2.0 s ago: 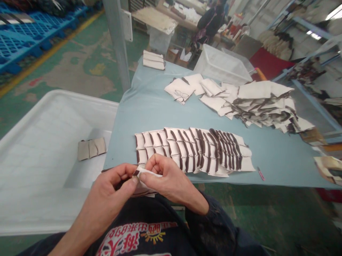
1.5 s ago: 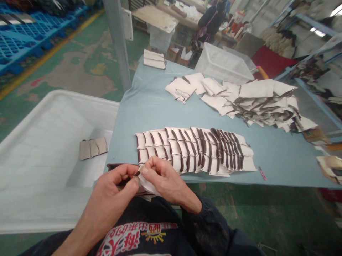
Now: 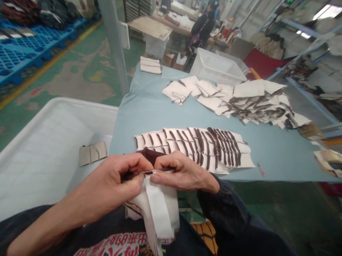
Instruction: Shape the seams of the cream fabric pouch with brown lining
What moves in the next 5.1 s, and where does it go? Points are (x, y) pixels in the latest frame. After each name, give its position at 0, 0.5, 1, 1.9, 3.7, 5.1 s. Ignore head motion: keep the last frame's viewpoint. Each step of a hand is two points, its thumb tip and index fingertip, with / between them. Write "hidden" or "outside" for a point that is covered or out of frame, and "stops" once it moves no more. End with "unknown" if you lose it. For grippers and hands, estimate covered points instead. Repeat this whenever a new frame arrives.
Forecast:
cream fabric pouch with brown lining: (154, 199) (151, 197) (152, 199) (157, 200) (150, 209) (170, 211)
left hand: (140, 181)/(150, 186) (140, 178)/(152, 177) (135, 184)/(152, 179) (155, 179)/(150, 173) (174, 253)/outside (141, 162)/(142, 186)
right hand: (144, 182)/(167, 182) (146, 180)/(155, 182) (138, 173)/(154, 188) (156, 191)/(166, 195) (163, 241)/(170, 246) (182, 170)/(199, 180)

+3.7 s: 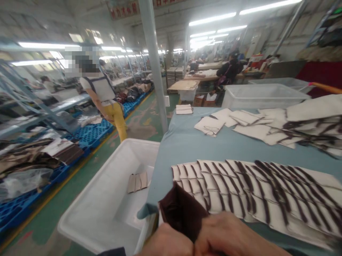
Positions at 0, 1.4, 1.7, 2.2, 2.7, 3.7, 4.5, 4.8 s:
cream fabric pouch with brown lining: (182, 217) (198, 225) (195, 230) (200, 224) (201, 222) (185, 208) (187, 209) (191, 213)
left hand: (199, 253)/outside (175, 177)/(176, 201) (186, 202)/(188, 207) (187, 199)/(191, 206) (186, 189)/(187, 201) (177, 198)/(180, 207) (181, 199)/(182, 210) (182, 199)/(183, 209)
right hand: (192, 250)/outside (206, 188)/(227, 205) (202, 180)/(210, 189) (206, 180)/(211, 188) (209, 180)/(212, 188) (186, 194)/(185, 198) (186, 200)/(189, 208) (191, 199)/(195, 212)

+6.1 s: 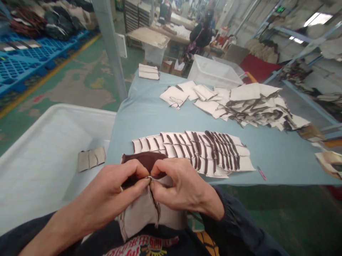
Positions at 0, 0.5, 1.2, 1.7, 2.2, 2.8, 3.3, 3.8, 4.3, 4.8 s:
cream fabric pouch with brown lining: (147, 198) (149, 197) (147, 199) (146, 204) (144, 203) (142, 205) (129, 199) (127, 206) (133, 200) (132, 189)
left hand: (144, 176)/(145, 187) (142, 178)/(146, 183) (139, 172)/(133, 182) (137, 183)/(127, 193) unknown
right hand: (154, 184)/(154, 186) (150, 181)/(151, 184) (145, 181)/(148, 185) (141, 192)/(142, 191) (139, 191)/(141, 193) (136, 194)/(142, 194) (139, 192)/(138, 196) (137, 195)/(137, 206) (132, 195)/(146, 200) (158, 160)/(166, 172)

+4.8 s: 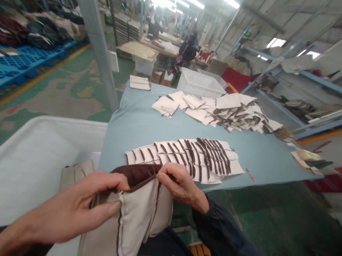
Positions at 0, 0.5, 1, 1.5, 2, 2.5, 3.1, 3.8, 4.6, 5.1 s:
cream fabric pouch with brown lining: (131, 210) (127, 218) (120, 212) (120, 211) (117, 211) (114, 215) (105, 221) (107, 228) (122, 214) (135, 224)
left hand: (118, 194)/(121, 198) (131, 192)/(131, 202) (126, 194)/(127, 202) (122, 191)/(126, 197) (119, 192)/(126, 198) (121, 189)/(124, 202) (114, 197)/(107, 211) (118, 202)/(109, 215) (126, 179)/(122, 192) unknown
right hand: (156, 175)/(164, 187) (155, 170)/(155, 178) (130, 195)/(137, 196) (131, 189)/(136, 190) (131, 191)/(134, 192) (129, 192)/(135, 192) (124, 194)/(124, 196) (135, 190)/(133, 204) (133, 185)/(132, 184) (135, 195)/(135, 197)

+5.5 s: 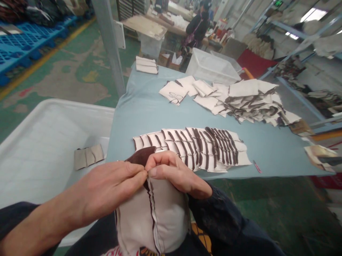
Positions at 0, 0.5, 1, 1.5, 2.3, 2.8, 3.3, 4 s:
cream fabric pouch with brown lining: (152, 203) (149, 201) (144, 204) (142, 205) (134, 208) (132, 206) (137, 200) (149, 203)
left hand: (129, 180)/(154, 178) (138, 177)/(145, 177) unknown
right hand: (145, 178)/(151, 178) (153, 180)/(153, 180) (155, 181)/(153, 186) (151, 177)/(153, 187) (148, 176)/(145, 181) (149, 170)/(145, 177) (147, 176)/(147, 174) (145, 183)/(149, 179)

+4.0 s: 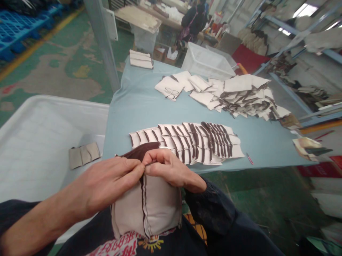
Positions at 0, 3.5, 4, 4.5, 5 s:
cream fabric pouch with brown lining: (146, 193) (156, 189) (159, 198) (160, 200) (170, 192)
right hand: (142, 175)/(146, 171) (179, 158)/(184, 168) (178, 156)/(176, 163) (161, 175)/(162, 174) (162, 184)/(168, 173)

